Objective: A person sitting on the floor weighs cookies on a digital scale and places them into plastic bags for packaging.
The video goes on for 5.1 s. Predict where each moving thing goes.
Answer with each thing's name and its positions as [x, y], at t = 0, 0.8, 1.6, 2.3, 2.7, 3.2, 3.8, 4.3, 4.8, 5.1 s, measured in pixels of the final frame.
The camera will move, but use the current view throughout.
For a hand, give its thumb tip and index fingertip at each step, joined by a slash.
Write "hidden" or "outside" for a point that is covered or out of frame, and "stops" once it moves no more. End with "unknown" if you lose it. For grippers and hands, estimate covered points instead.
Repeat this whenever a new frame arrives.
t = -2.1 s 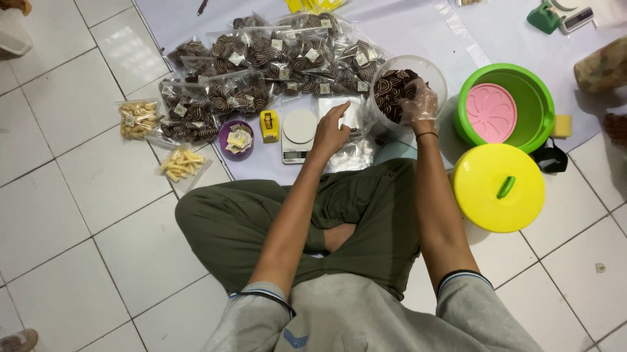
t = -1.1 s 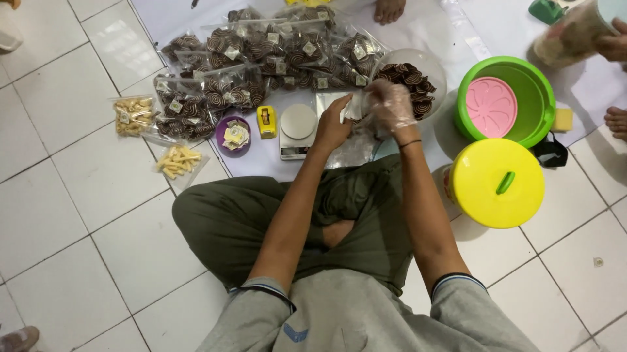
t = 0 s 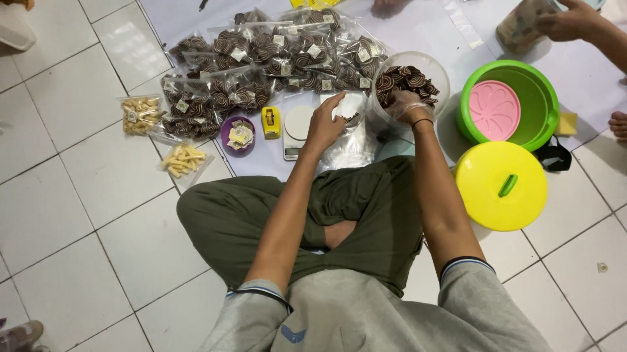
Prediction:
clear plastic bag for cookies: [350, 117] [354, 115] [330, 117] [334, 106] [290, 124] stops
handful of brown spiral cookies: hidden [386, 94] [331, 122] [339, 113] [290, 124] stops
left hand: [336, 120]/[345, 92] [342, 120]/[350, 92] [320, 115]/[330, 89] [257, 124]/[252, 112] [251, 139]/[248, 134] [253, 142]/[249, 136] [253, 143]/[250, 137] [301, 134]/[301, 124] [279, 134]/[278, 126] [259, 141]/[257, 133]
right hand: [387, 113]/[391, 104] [376, 94]/[380, 86] [364, 115]/[344, 100] [338, 99]/[338, 99] [332, 106]/[335, 107] [335, 113]/[347, 90] [348, 103]/[348, 91] [388, 92]/[394, 81] [395, 97]/[395, 91] [387, 93]/[385, 84]

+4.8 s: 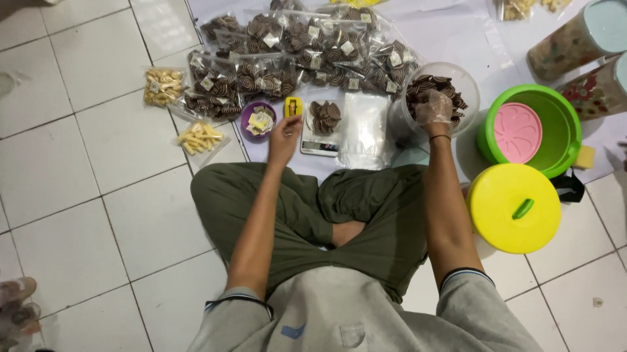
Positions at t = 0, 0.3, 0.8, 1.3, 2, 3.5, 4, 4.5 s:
left hand: [300, 125]/[301, 117] [279, 129]/[278, 121] [281, 129]/[280, 121] [282, 129]/[282, 121] [288, 128]/[288, 121] stops
right hand: [418, 105]/[419, 98] [412, 100]/[410, 91] [415, 101]/[421, 96] [421, 102]/[427, 96] [442, 101]/[438, 95] [407, 119]/[412, 110] [408, 113]/[409, 106] [400, 114]/[405, 108]

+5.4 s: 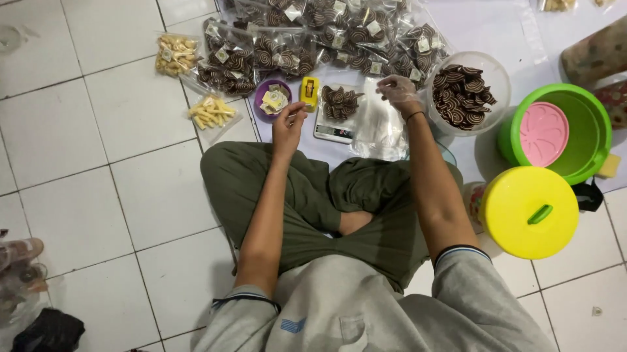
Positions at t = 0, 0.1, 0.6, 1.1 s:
right hand: [378, 87]/[375, 84] [382, 86]/[380, 81] [395, 91]/[393, 82] [370, 108]/[373, 103]

